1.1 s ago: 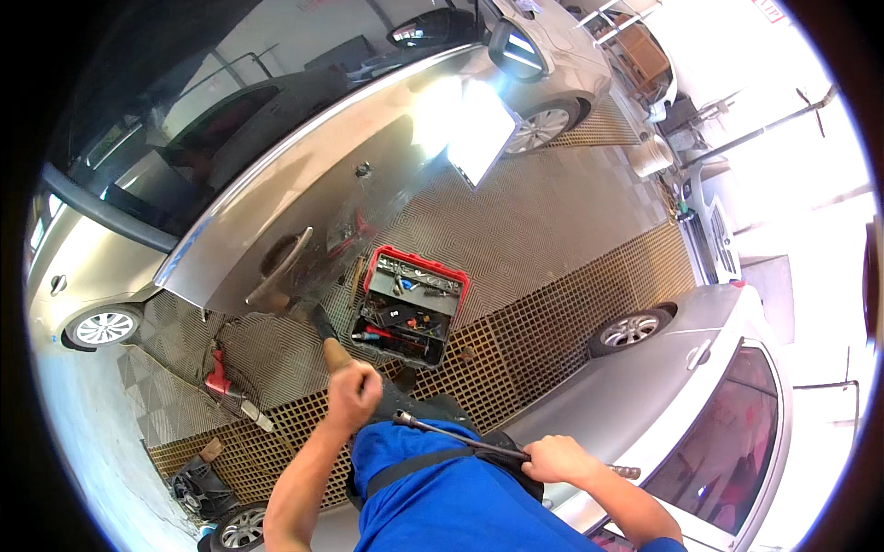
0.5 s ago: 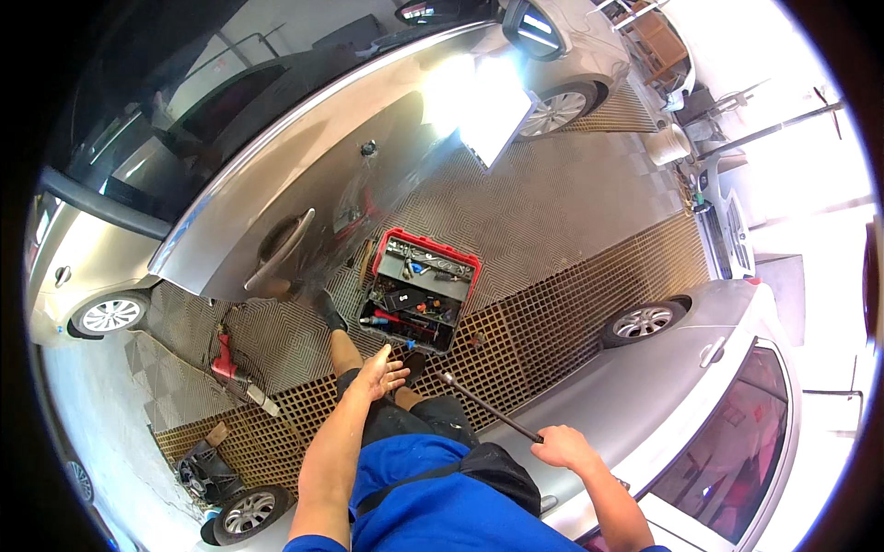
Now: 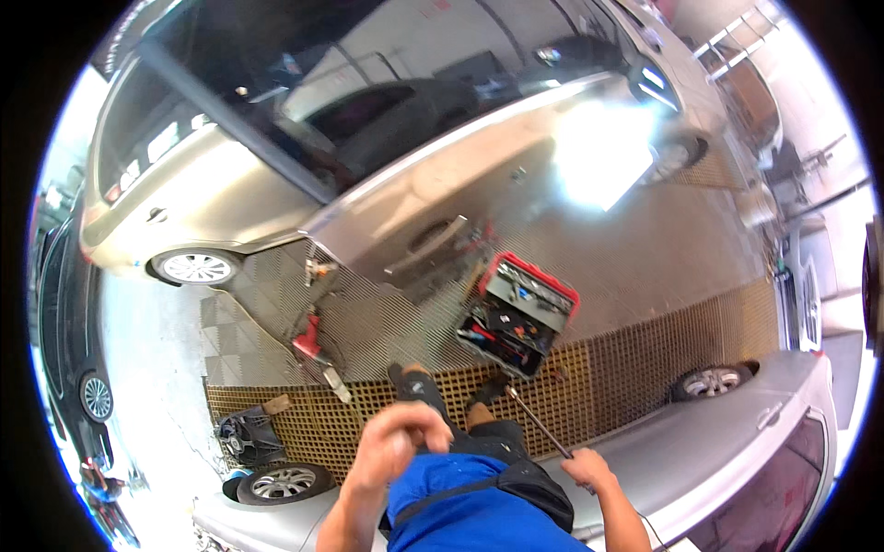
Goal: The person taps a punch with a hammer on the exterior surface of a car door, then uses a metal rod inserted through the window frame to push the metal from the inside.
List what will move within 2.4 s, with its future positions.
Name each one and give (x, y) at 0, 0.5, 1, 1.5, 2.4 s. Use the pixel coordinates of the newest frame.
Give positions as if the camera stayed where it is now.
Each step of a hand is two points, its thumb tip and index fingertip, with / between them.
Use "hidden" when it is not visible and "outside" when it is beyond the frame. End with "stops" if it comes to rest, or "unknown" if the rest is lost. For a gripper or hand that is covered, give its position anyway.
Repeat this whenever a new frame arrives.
long metal dent repair rod: (564, 450) (471, 385) (391, 322) (238, 296) (189, 314)
right hand: (567, 465)/(571, 470) (508, 442)/(519, 446) (407, 346)/(411, 335) (239, 304)/(246, 304) (184, 324)/(195, 322)

